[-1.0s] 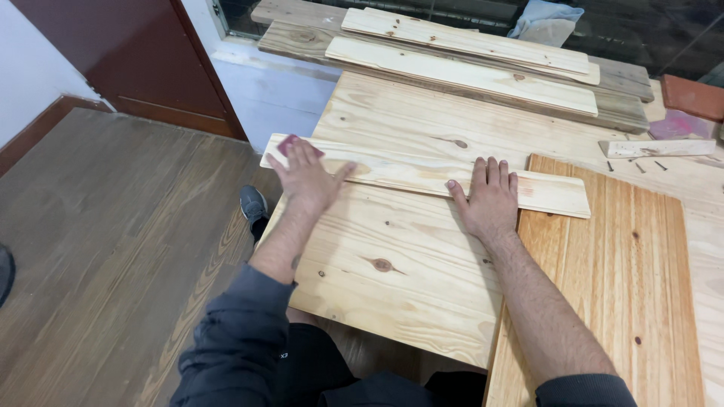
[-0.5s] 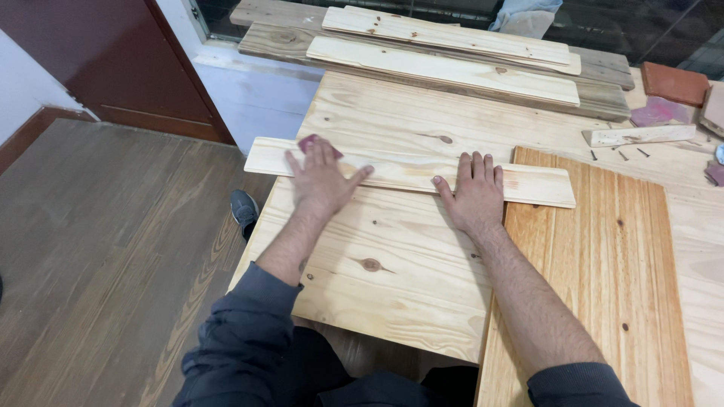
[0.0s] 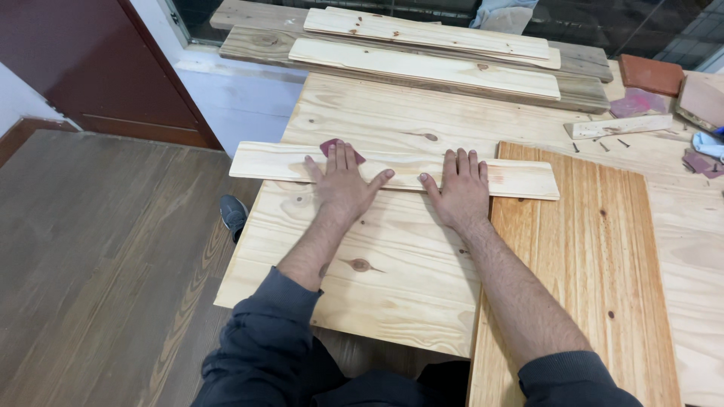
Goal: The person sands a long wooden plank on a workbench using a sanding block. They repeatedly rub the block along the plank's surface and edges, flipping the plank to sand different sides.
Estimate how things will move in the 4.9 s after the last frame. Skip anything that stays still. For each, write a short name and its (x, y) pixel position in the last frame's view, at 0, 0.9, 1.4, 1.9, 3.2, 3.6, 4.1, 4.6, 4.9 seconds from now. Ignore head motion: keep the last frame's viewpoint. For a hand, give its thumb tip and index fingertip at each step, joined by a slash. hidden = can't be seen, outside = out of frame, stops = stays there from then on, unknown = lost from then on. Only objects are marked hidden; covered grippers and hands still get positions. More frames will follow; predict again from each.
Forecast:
small maroon sanding block: (342, 153) (402, 168) (413, 166) (422, 165) (428, 167) (465, 164) (476, 171) (504, 168) (469, 166)
left hand: (399, 177)/(357, 152) (374, 164)/(376, 139) (390, 180)/(374, 148) stops
right hand: (421, 175)/(449, 153) (387, 189)/(415, 150) (369, 215)/(405, 170) (376, 213)/(410, 170) (386, 211)/(420, 173) (417, 203)/(456, 170) (434, 209)/(467, 173) (453, 200)/(491, 172) (422, 209)/(459, 173)

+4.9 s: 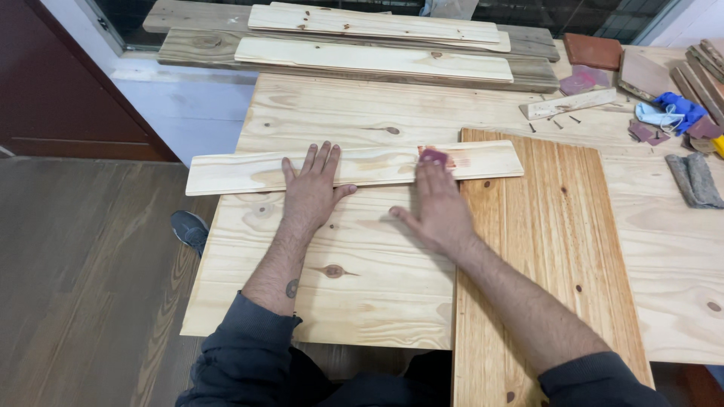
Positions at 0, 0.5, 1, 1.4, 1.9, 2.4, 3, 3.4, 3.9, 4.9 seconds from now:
long pale wooden plank: (356, 167) (356, 166) (360, 167) (362, 167) (363, 167) (367, 199) (368, 202) (372, 197) stops
small maroon sanding block: (433, 159) (380, 168) (400, 153) (406, 152) hidden hidden (385, 190) (397, 189) (390, 204) (529, 176)
left hand: (358, 185)/(338, 149) (358, 186)/(339, 149) (356, 188)/(339, 150) (352, 188)/(340, 151) (352, 175)/(350, 163) (352, 179)/(343, 182) (348, 182)/(343, 181) (359, 189)/(357, 180) (378, 222)/(368, 181) (376, 227)/(371, 182)
right hand: (391, 207)/(424, 167) (344, 227)/(371, 176) (347, 194)/(382, 158) (355, 193)/(389, 155) (346, 226)/(367, 170) (353, 231)/(377, 176) (346, 255)/(376, 201) (356, 253)/(386, 199) (355, 270)/(383, 213) (465, 200)/(502, 175)

